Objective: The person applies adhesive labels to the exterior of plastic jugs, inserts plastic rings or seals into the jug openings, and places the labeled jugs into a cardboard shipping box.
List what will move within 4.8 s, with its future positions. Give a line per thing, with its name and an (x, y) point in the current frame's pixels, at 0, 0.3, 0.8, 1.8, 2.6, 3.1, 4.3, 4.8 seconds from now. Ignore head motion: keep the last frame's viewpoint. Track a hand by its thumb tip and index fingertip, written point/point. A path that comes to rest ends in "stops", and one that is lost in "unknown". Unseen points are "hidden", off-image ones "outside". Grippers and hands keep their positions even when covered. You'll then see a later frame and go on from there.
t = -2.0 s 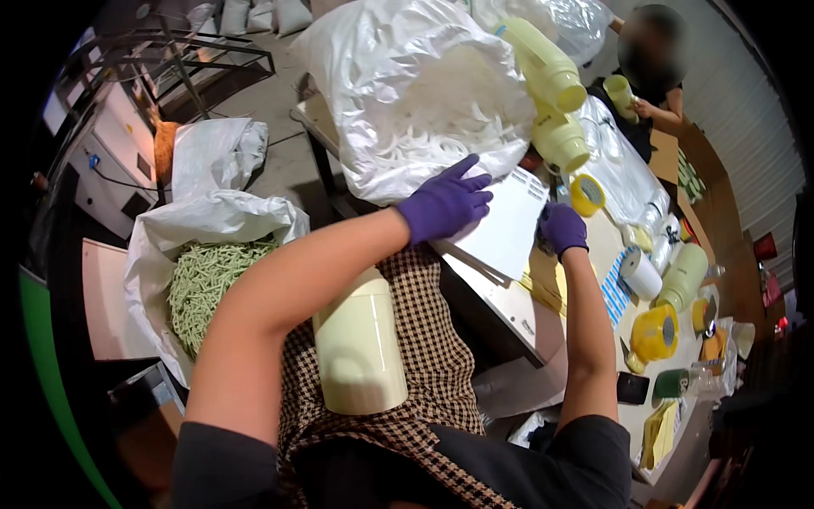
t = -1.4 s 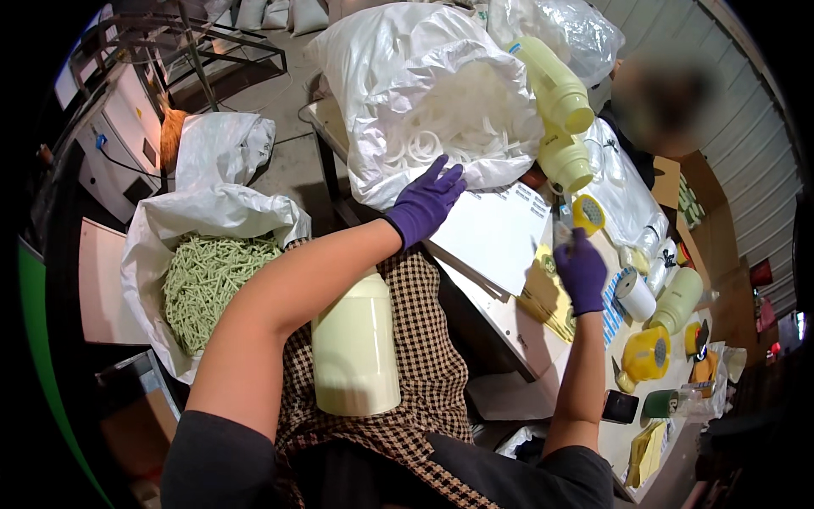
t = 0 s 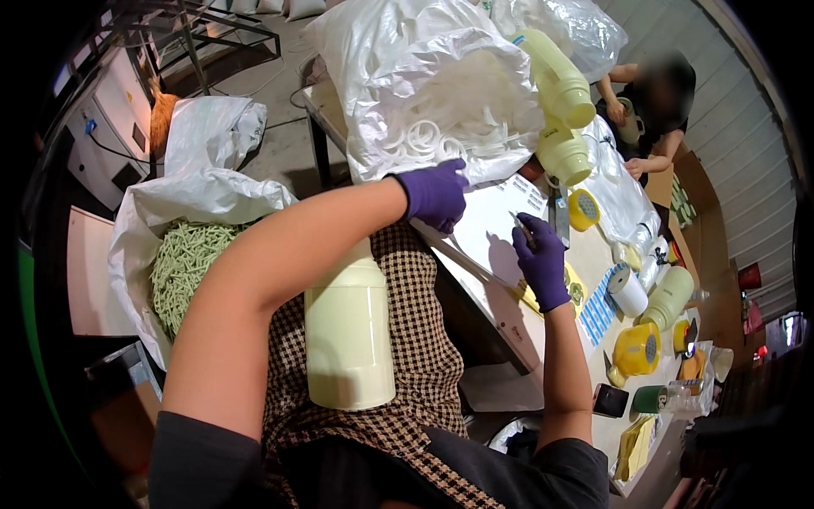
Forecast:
pale green plastic jug: (348, 331) (348, 331) (348, 331) (348, 331) (340, 337) (335, 341) hidden hidden
small knife with wrapped handle: (523, 229) (507, 233) (500, 256) (485, 228) (378, 323) (380, 326) hidden (515, 236)
white sheet of printed logo labels: (493, 229) (507, 251) (512, 262) (505, 245) stops
left hand: (443, 229)/(442, 221) (473, 292)/(467, 288) (469, 279)/(476, 264) (454, 272)/(456, 262) (332, 253)/(350, 230) (352, 278)/(356, 226) (260, 365)/(257, 341) (150, 490)/(151, 491)
right hand: (517, 232)/(520, 218) (504, 242)/(503, 228) (502, 262)/(505, 251) (490, 239)/(486, 225) (375, 335)/(356, 319) (378, 340)/(358, 318) unknown

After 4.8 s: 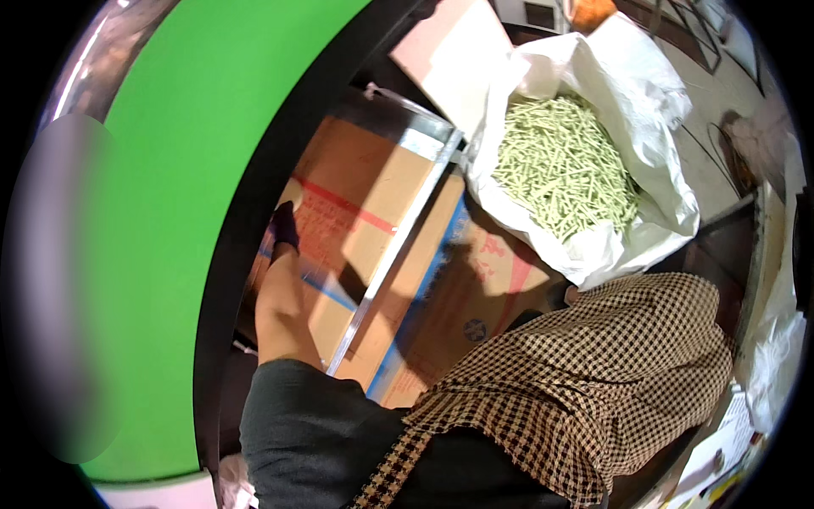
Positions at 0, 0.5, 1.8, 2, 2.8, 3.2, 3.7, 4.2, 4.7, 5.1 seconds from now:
pale green plastic jug: (291, 193) (332, 187) (616, 342) (650, 341) (630, 181) (583, 296) (611, 298) (596, 269) (599, 272) (718, 371)
white plastic ring: hidden hidden hidden hidden hidden hidden (668, 349) (638, 310) hidden hidden
left hand: (291, 201)/(288, 201) (287, 192)/(289, 185) (633, 300)/(668, 279) (633, 367)/(704, 319) (533, 147)/(454, 65) (579, 327)/(592, 235) (600, 332)/(623, 230) (605, 346)/(662, 284) (612, 353)/(666, 316) (584, 398)/(603, 413)

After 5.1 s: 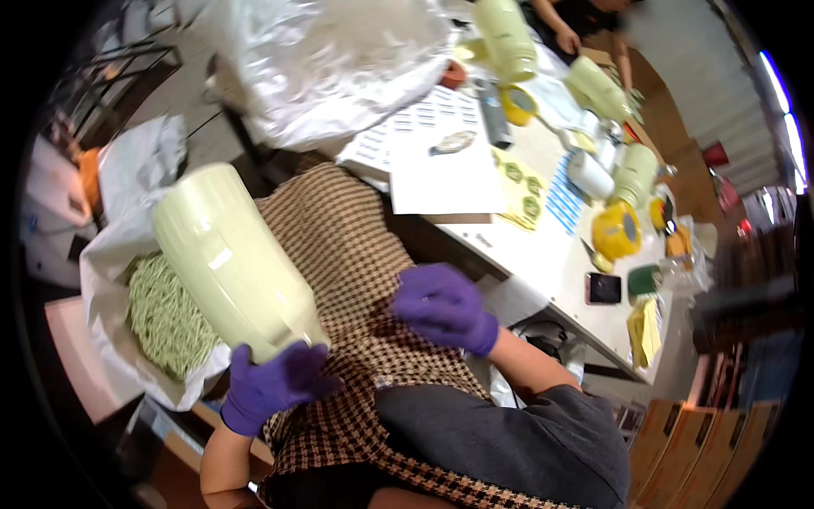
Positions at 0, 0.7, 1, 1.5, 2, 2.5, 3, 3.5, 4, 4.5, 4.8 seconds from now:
pale green plastic jug: (238, 265) (295, 264) (298, 264) (318, 261) (311, 264) (255, 297) (304, 305) (308, 305) (315, 303) (317, 298) (317, 294)
yellow sheet of green stickers: (519, 190) (519, 190) (519, 190) (519, 190) (519, 190) (519, 190) (520, 188) (519, 189) (525, 189) (490, 208) (490, 208)
green emblem sticker: hidden hidden hidden hidden hidden hidden hidden hidden hidden (489, 236) (349, 299)
left hand: (314, 372)/(326, 356) (344, 352)/(375, 351) (335, 343)/(372, 345) (351, 350)/(385, 348) (344, 353)/(378, 346) (176, 257)/(190, 238) (215, 236)/(288, 198) (217, 235)/(290, 197) (227, 234)/(303, 194) (239, 218)/(307, 189) (245, 214)/(304, 187)
right hand: (412, 315)/(398, 306) (559, 212)/(562, 209) (569, 212)/(574, 211) (321, 194)/(324, 195) (305, 201)/(324, 178) (538, 209)/(542, 197) (536, 201)/(541, 189) (535, 199)/(539, 193) (561, 192)/(544, 189) (503, 228)/(502, 218) (352, 281)/(344, 277)

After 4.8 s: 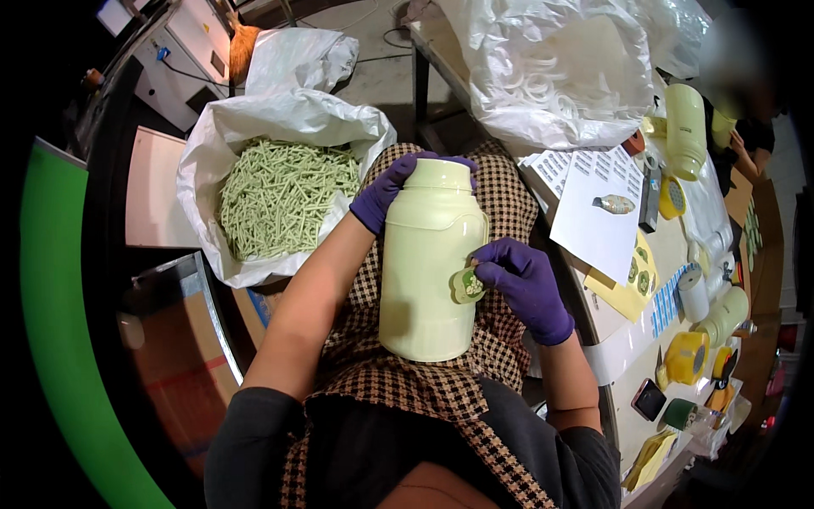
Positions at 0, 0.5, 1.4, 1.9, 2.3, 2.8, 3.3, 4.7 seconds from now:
pale green plastic jug: (431, 262) (430, 260) (439, 262) (439, 262) (439, 262) (438, 267) (439, 267) (718, 247)
small knife with wrapped handle: (616, 204) (616, 204) (617, 201) (605, 200) (651, 171) (473, 260) (476, 262) hidden
green emblem sticker: (468, 284) (465, 281) hidden hidden hidden hidden hidden (714, 245)
left hand: (414, 158)/(470, 165) (412, 158)/(463, 163) (551, 234)/(568, 196) (550, 236)/(562, 221) (555, 179)/(557, 162) (453, 198)/(461, 160) (458, 235)/(461, 158) (353, 202)/(363, 189)
right hand: (480, 270)/(474, 262) (458, 283)/(470, 258) (614, 209)/(615, 185) (604, 199)/(604, 189) (640, 185)/(637, 169) (468, 279)/(466, 251) (470, 279)/(469, 251) (699, 287)/(700, 271)

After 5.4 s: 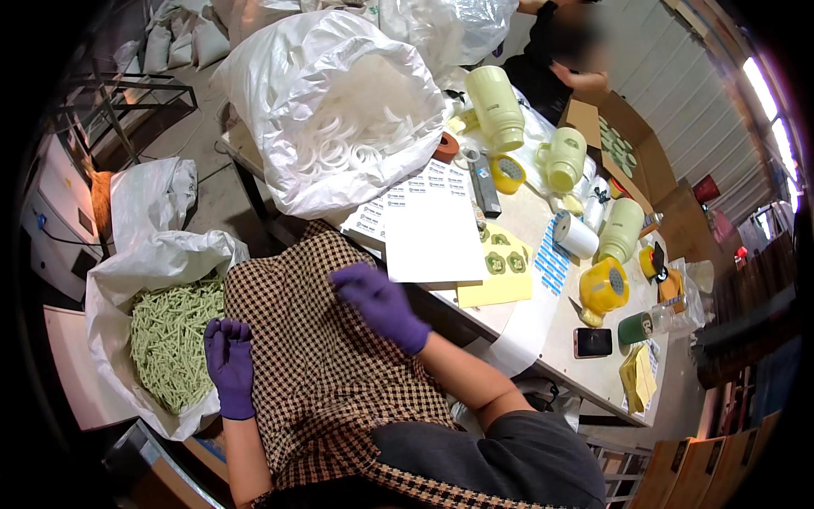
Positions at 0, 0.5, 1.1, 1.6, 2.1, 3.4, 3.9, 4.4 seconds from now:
left hand: (216, 337)/(214, 325) (204, 402)/(200, 389) outside outside outside (215, 508)/outside outside/(206, 507) (228, 489)/(214, 477)
right hand: (344, 295)/(336, 281) (315, 352)/(302, 347) (313, 349)/(305, 343) (322, 389)/(305, 386) (311, 384)/(303, 383) (318, 368)/(317, 365) (316, 368)/(317, 365) (310, 371)/(313, 369)

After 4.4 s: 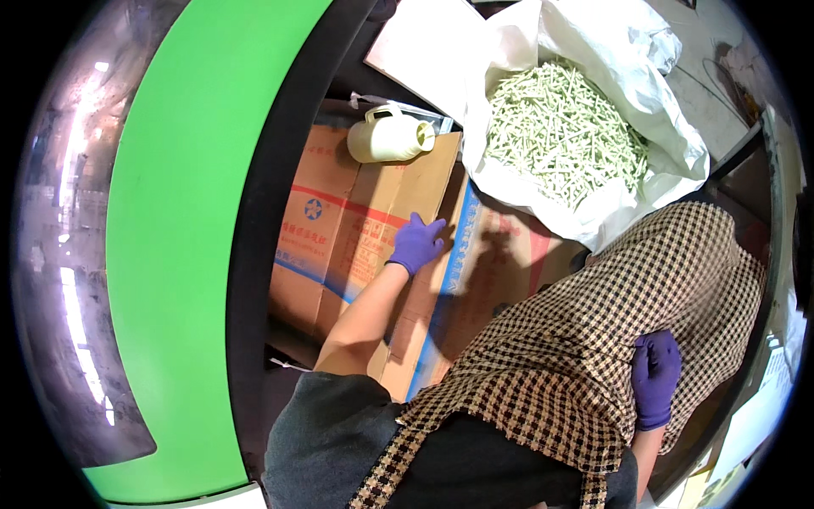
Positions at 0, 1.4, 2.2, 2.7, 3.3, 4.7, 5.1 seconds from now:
pale green plastic jug: (388, 137) (382, 146) (489, 173) (580, 251) (591, 245) (708, 288) (710, 361)
left hand: (437, 242)/(443, 222) (399, 188)/(400, 169) (502, 233)/(484, 184) (615, 325)/(641, 273) (632, 336)/(675, 257) (625, 326)/(661, 296) (611, 393)/(611, 416)
right hand: (644, 345)/(647, 348) (644, 354)/(647, 352) (657, 339)/(659, 321) (650, 291)/(658, 256) (613, 319)/(636, 293) outside (674, 490)/(689, 502)

